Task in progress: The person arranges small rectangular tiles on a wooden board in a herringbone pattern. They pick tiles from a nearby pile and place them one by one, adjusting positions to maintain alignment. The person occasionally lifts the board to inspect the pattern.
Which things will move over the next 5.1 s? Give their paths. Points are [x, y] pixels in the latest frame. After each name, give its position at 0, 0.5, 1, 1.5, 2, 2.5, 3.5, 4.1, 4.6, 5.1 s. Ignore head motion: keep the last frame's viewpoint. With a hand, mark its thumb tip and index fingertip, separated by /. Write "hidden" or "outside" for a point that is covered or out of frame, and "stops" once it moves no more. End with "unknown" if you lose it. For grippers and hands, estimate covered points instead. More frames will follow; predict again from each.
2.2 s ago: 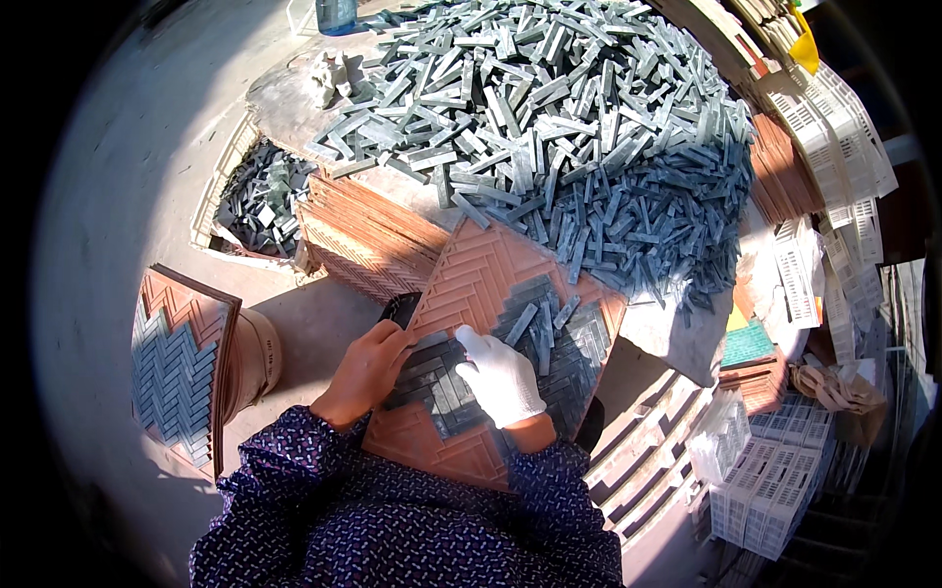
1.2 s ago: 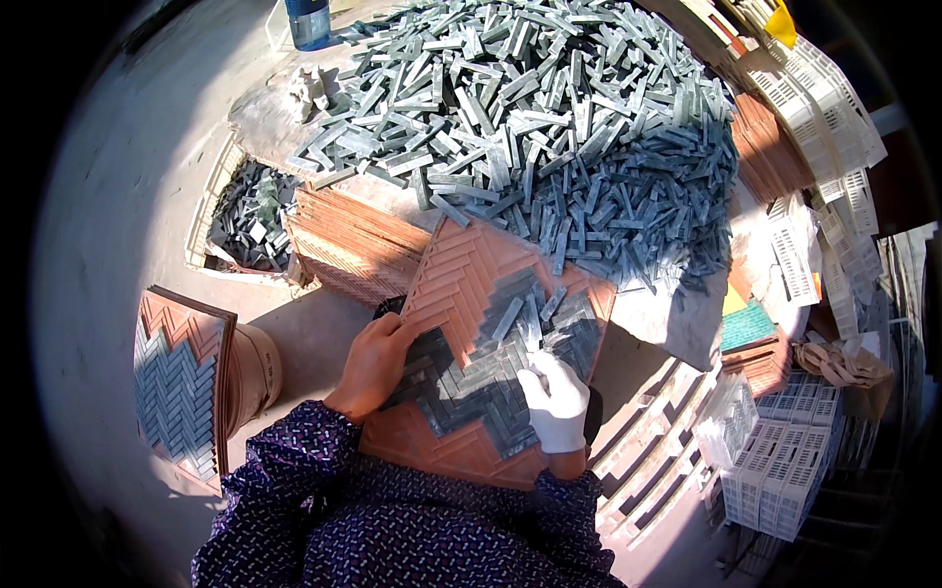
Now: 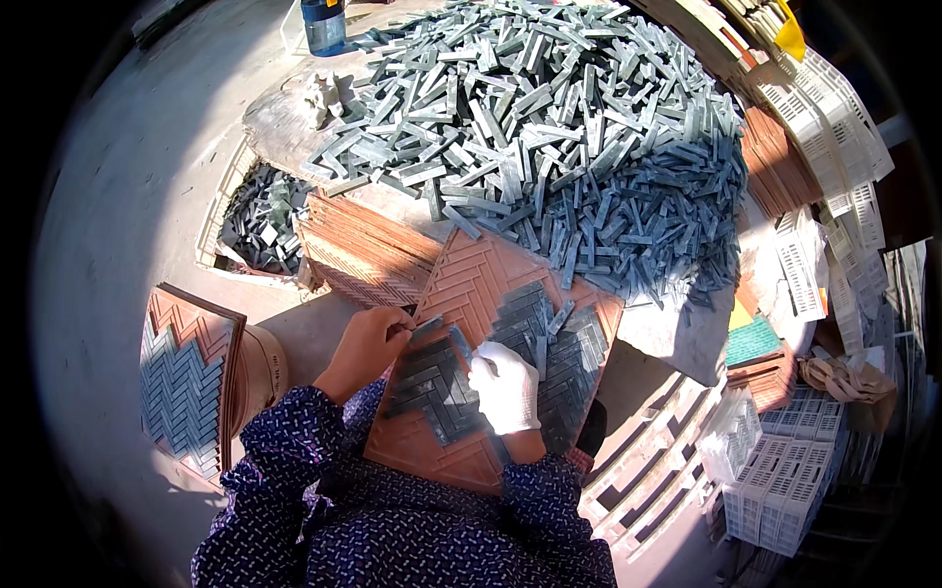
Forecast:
small gray rectangular tile: [542, 357] [542, 357] [542, 357] [539, 355] [552, 374] [473, 337] [467, 324] [471, 328] [466, 334] [466, 334]
small gray rectangular tile: [561, 318] [561, 318] [561, 318] [561, 318] [494, 316] [427, 314] [436, 321] [441, 319] stops
left hand: [407, 334]/[408, 328] [412, 339]/[415, 331] [418, 340]/[423, 332] [457, 351]/[471, 335] [560, 331]/[555, 312] [414, 327]/[409, 310] [422, 335]/[421, 325] [424, 330]/[426, 319] [419, 341]/[429, 323] [422, 337]/[438, 310]
right hand: [476, 360]/[478, 350] [467, 343]/[464, 330] [473, 356]/[475, 332] [540, 373]/[550, 363] [549, 388]/[557, 375] [479, 350]/[487, 339] [466, 327]/[469, 318] [468, 333]/[470, 317] [527, 336]/[535, 319] [548, 331]/[558, 317]

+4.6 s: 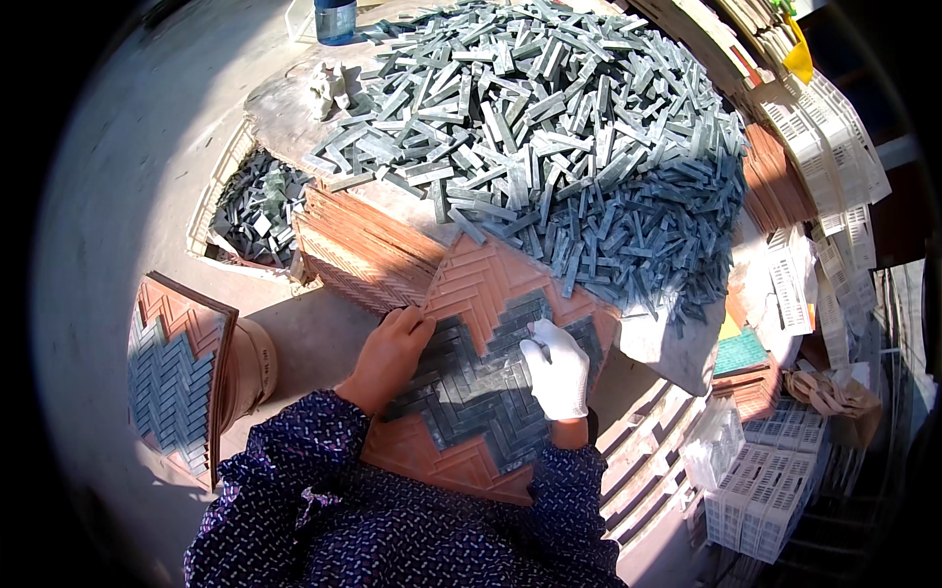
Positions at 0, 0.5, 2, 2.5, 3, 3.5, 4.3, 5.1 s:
left hand: [419, 342]/[430, 324] [423, 339]/[440, 312] [470, 335]/[474, 305] [478, 399]/[491, 348] [476, 418]/[488, 368] [472, 419]/[485, 376] [472, 309]/[481, 286] [437, 302]/[436, 295]
right hand: [528, 342]/[537, 325] [547, 337]/[558, 323] [539, 332]/[545, 322] [575, 295]/[583, 291] [525, 309]/[533, 294] [487, 299]/[488, 287] [522, 356]/[530, 332] [527, 412]/[535, 393]

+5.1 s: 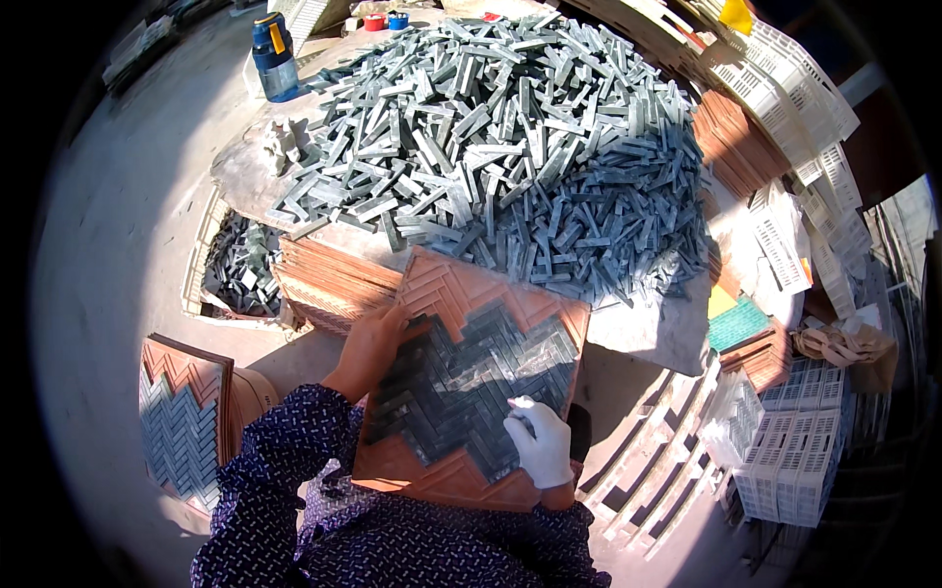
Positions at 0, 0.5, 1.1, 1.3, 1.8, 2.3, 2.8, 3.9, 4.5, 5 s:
small gray rectangular tile: hidden hidden hidden hidden hidden hidden [498, 255] [466, 311] [456, 314] [456, 313]
left hand: [404, 327]/[403, 321] [403, 329]/[404, 326] [465, 250]/[457, 240] [440, 269]/[431, 258] [399, 331]/[396, 308] [407, 325]/[406, 316] [449, 259]/[445, 235] [425, 314]/[425, 289] [411, 316]/[413, 302] [407, 319]/[409, 307]
right hand: [509, 420]/[513, 401] [504, 420]/[509, 402] [513, 424]/[520, 405] [519, 424]/[527, 406] [516, 424]/[521, 405] [488, 307]/[494, 293] [499, 262]/[505, 257] [471, 317]/[474, 309] [452, 321]/[464, 313] [453, 316]/[449, 294]

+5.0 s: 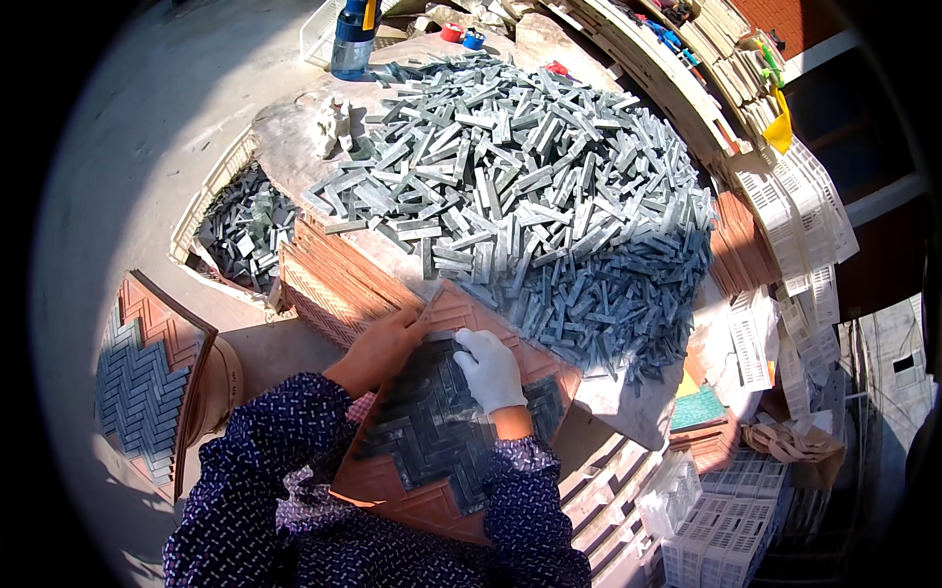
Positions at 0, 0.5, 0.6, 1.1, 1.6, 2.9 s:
small gray rectangular tile: [440, 335] [439, 327] [435, 331] [435, 336] [391, 356] hidden
left hand: [415, 344]/[420, 333] [418, 333]/[421, 321] [415, 334]/[420, 321] [415, 339]/[423, 329] [385, 351]/[393, 339] [338, 247]/[344, 251]
right hand: [459, 352]/[461, 331] [491, 375]/[500, 359] [497, 392]/[506, 377] [500, 392]/[507, 377] [502, 308]/[509, 298] [541, 466]/[545, 458]

